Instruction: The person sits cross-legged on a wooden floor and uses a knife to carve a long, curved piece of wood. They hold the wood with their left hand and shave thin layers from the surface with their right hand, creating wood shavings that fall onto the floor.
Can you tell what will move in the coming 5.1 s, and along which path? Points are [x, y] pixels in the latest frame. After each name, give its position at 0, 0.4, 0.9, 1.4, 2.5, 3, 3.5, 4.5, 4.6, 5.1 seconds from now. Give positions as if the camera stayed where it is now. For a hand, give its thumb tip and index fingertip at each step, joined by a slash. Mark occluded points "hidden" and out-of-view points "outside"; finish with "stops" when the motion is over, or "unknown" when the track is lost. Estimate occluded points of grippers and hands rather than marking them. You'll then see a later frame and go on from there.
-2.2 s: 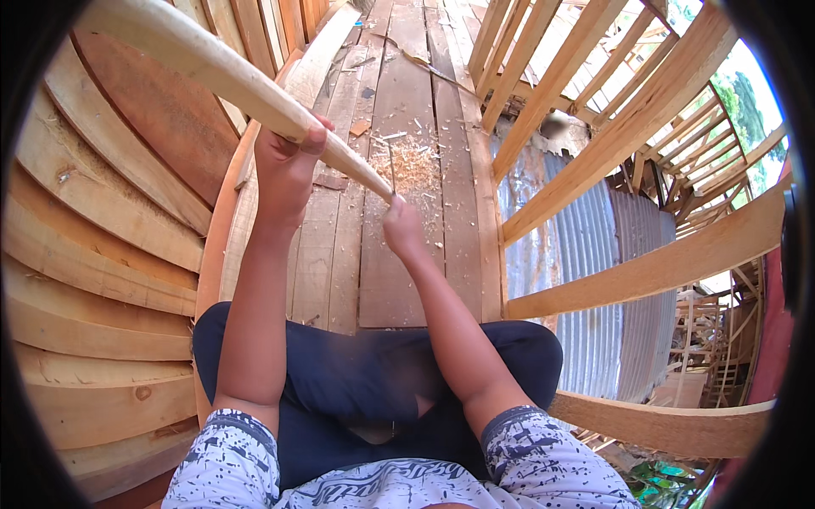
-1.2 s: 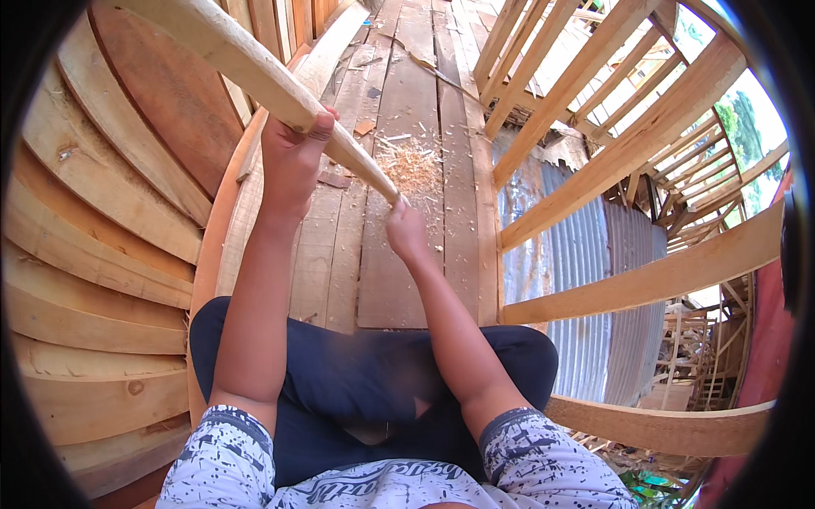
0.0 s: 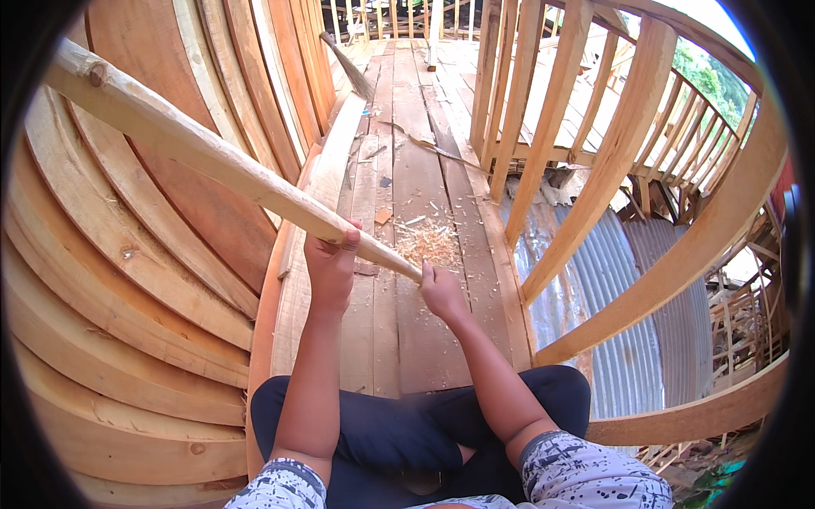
long curved piece of wood: [290, 204] [298, 200] [303, 210] [300, 214] hidden hidden [283, 249] [310, 211] [308, 210] [321, 202]
carving knife: [423, 255] [431, 255] [420, 268] [418, 264] [422, 253] [424, 252] [425, 253] [432, 271] [407, 246] [414, 244]
right hand: [431, 270]/[430, 281] [435, 273]/[433, 284] [426, 272]/[426, 287] [425, 273]/[426, 285] [431, 272]/[432, 287] [432, 272]/[433, 287] [433, 272]/[434, 287] [438, 280]/[439, 295] [419, 270]/[420, 286] [426, 265]/[426, 284]

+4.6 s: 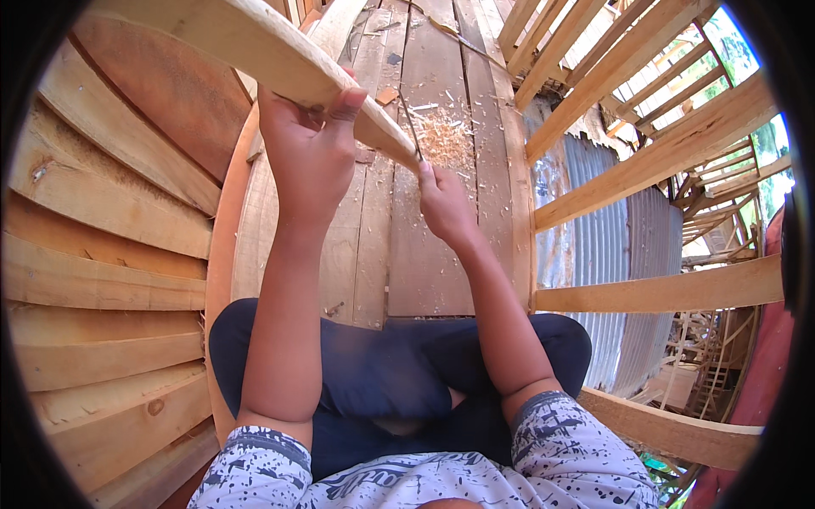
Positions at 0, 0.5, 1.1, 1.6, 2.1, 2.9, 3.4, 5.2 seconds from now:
long curved piece of wood: [295, 69] [318, 61] [331, 54] [324, 55] [322, 55] [314, 54] [280, 57] [266, 66]
carving knife: [414, 137] [423, 137] [447, 166] [428, 135] [428, 136] [434, 162] [405, 126] [410, 140]
left hand: [366, 89]/[321, 70] [375, 84]/[350, 66] [392, 91]/[362, 75] [385, 85]/[362, 72] [390, 90]/[349, 67] [381, 92]/[361, 75] [360, 95]/[346, 83] [357, 89]/[351, 80]
right hand: [426, 171]/[421, 190] [435, 165]/[428, 188] [450, 182]/[448, 208] [437, 156]/[440, 189] [437, 158]/[435, 191] [442, 171]/[437, 200] [422, 156]/[422, 188] [426, 164]/[426, 187]

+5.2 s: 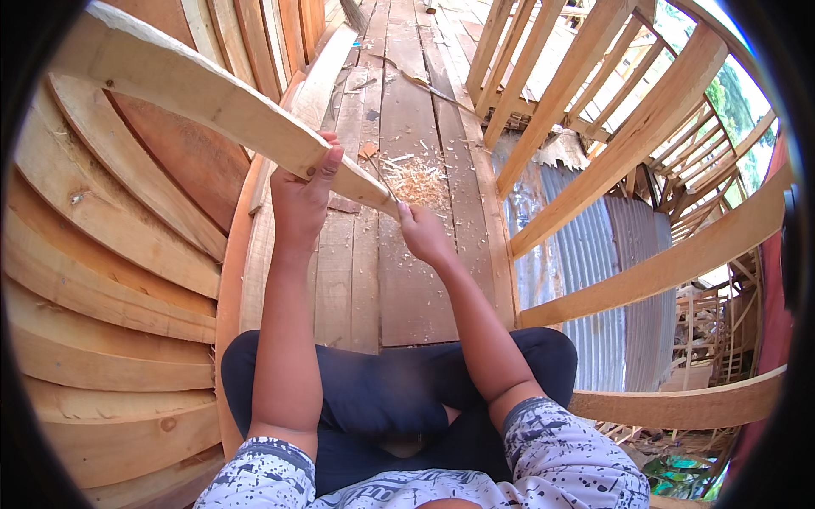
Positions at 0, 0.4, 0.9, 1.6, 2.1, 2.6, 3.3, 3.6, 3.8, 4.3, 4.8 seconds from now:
long curved piece of wood: [270, 130] [268, 127] [279, 125] [273, 133] [250, 144] [263, 144] [281, 86] [263, 123] [226, 134] [237, 140] [226, 164]
carving knife: [390, 187] [380, 175] [418, 200] [418, 205] [408, 229] [397, 185] [439, 209] [484, 237] [467, 216] [442, 269] [427, 251]
left hand: [340, 148]/[335, 140] [346, 153]/[342, 145] [360, 161]/[357, 151] [351, 165]/[346, 156] [342, 165]/[337, 155] [347, 161]/[343, 153] [368, 155]/[352, 118] [342, 170]/[340, 131] [308, 164]/[315, 149] [298, 155]/[300, 147] [283, 159]/[287, 143]
right hand: [405, 207]/[407, 227] [403, 203]/[404, 222] [422, 217]/[420, 231] [414, 212]/[413, 222] [425, 231]/[423, 237] [411, 200]/[409, 222] [457, 232]/[456, 263] [494, 247]/[492, 268] [493, 250]/[495, 248] [471, 268]/[466, 257] [452, 244]/[449, 237]

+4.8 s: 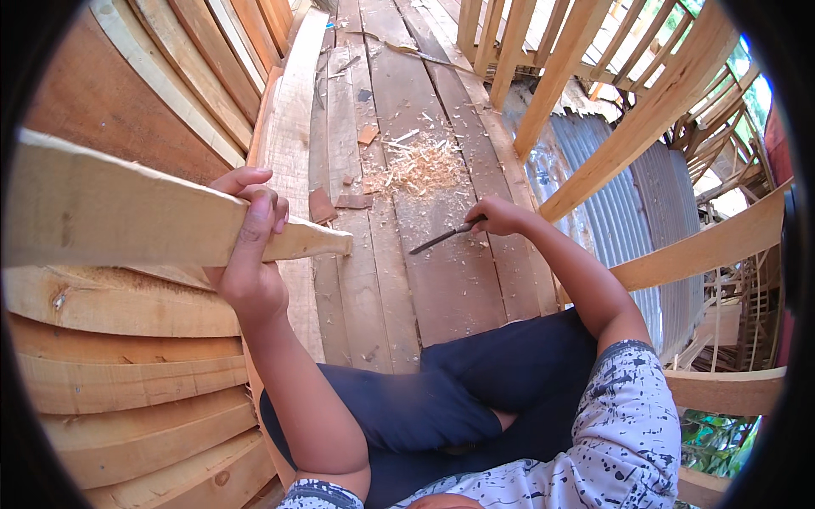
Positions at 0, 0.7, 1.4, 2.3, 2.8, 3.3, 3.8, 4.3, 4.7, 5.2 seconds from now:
long curved piece of wood: [191, 225] [183, 234] [187, 234] [190, 236] [187, 236] [179, 244] [176, 256] [173, 258] [187, 251] [189, 245]
carving knife: [448, 234] [398, 222] [429, 194] [442, 248] [422, 223] [406, 228] [402, 240] [457, 206] [486, 202] [506, 226]
left hand: [257, 198]/[257, 174] [229, 198]/[225, 173] [236, 197]/[233, 174] [224, 199]/[223, 174] [222, 199]/[221, 176] [215, 205]/[212, 182] [200, 211]/[197, 191] [195, 216]/[190, 201] [211, 211]/[206, 194] [222, 203]/[219, 180]
right hand: [474, 222]/[469, 215] [449, 235]/[417, 222] [469, 220]/[437, 203] [476, 234]/[455, 231] [466, 220]/[440, 216] [455, 231]/[423, 226] [445, 232]/[422, 226] [488, 205]/[471, 200] [520, 200]/[504, 194] [537, 207]/[522, 204]

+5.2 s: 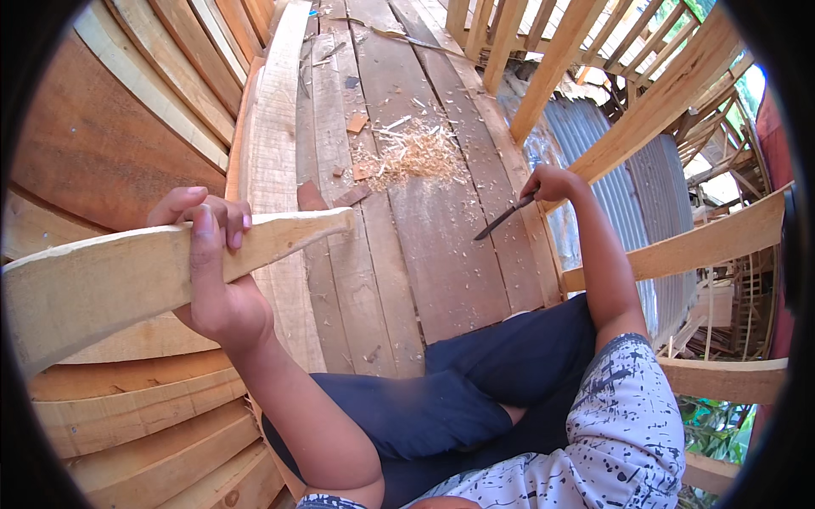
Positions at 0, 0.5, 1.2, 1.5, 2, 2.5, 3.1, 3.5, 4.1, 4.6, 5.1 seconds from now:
long curved piece of wood: [168, 267] [174, 266] [199, 228] [231, 195] [251, 211] [245, 219] [275, 226] [283, 219] [272, 230] [274, 226] [280, 241]
carving knife: [506, 215] [502, 180] [474, 123] [465, 191] [433, 218] [401, 213] [382, 197] [414, 197] [395, 206] [422, 198] [375, 190]
left hand: [202, 214]/[197, 187] [208, 211]/[206, 186] [363, 208]/[388, 157] [377, 187]/[395, 188] [321, 168]/[338, 188] [279, 173]/[294, 201] [331, 180]/[332, 205] [333, 179]/[337, 204] [339, 183]/[344, 206] [346, 181]/[350, 203] [343, 191]/[344, 212]
right hand: [537, 196]/[522, 193] [537, 179]/[521, 172] [502, 136]/[491, 159] [464, 193]/[463, 212] [434, 217]/[432, 240] [421, 212]/[422, 239] [418, 208]/[422, 236] [429, 208]/[434, 236] [413, 208]/[421, 235] [434, 211]/[439, 239] [409, 211]/[415, 232]

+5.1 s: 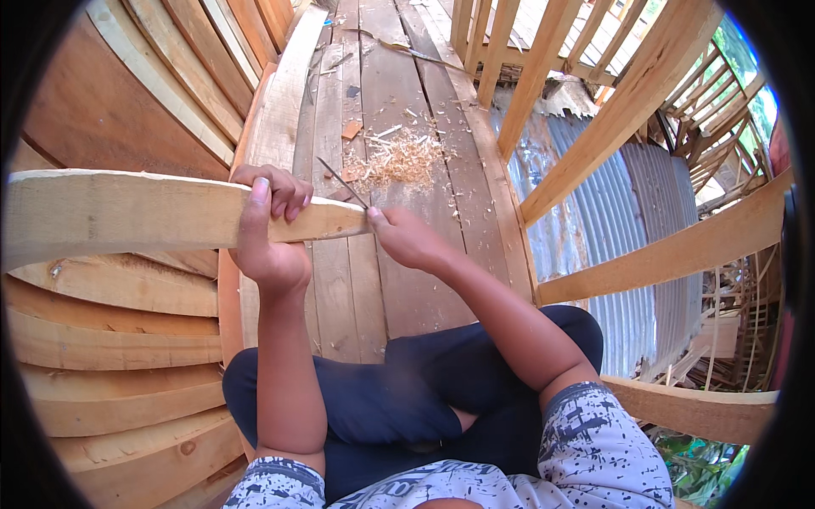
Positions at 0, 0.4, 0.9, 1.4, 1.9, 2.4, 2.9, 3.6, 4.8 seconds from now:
long curved piece of wood: [214, 214] [218, 210] [226, 211] [236, 200] [236, 163] [237, 161] [227, 162] [236, 160] [238, 159]
carving knife: [350, 190] [351, 185] [371, 191] [369, 194] [374, 184] [399, 205] [370, 186] [365, 180] [404, 192]
left hand: [261, 182]/[267, 199] [268, 181]/[275, 196] [275, 186]/[282, 199] [304, 184]/[307, 194] [304, 170]/[312, 178] [305, 162]/[310, 173] [306, 166]/[317, 175] [301, 149]/[309, 151] [279, 144]/[284, 160]
right hand: [378, 211]/[388, 233] [380, 208]/[389, 227] [391, 203]/[410, 232] [390, 205]/[408, 232] [399, 205]/[408, 233] [409, 207]/[419, 230] [395, 207]/[402, 232] [389, 200]/[397, 224] [407, 207]/[412, 232]

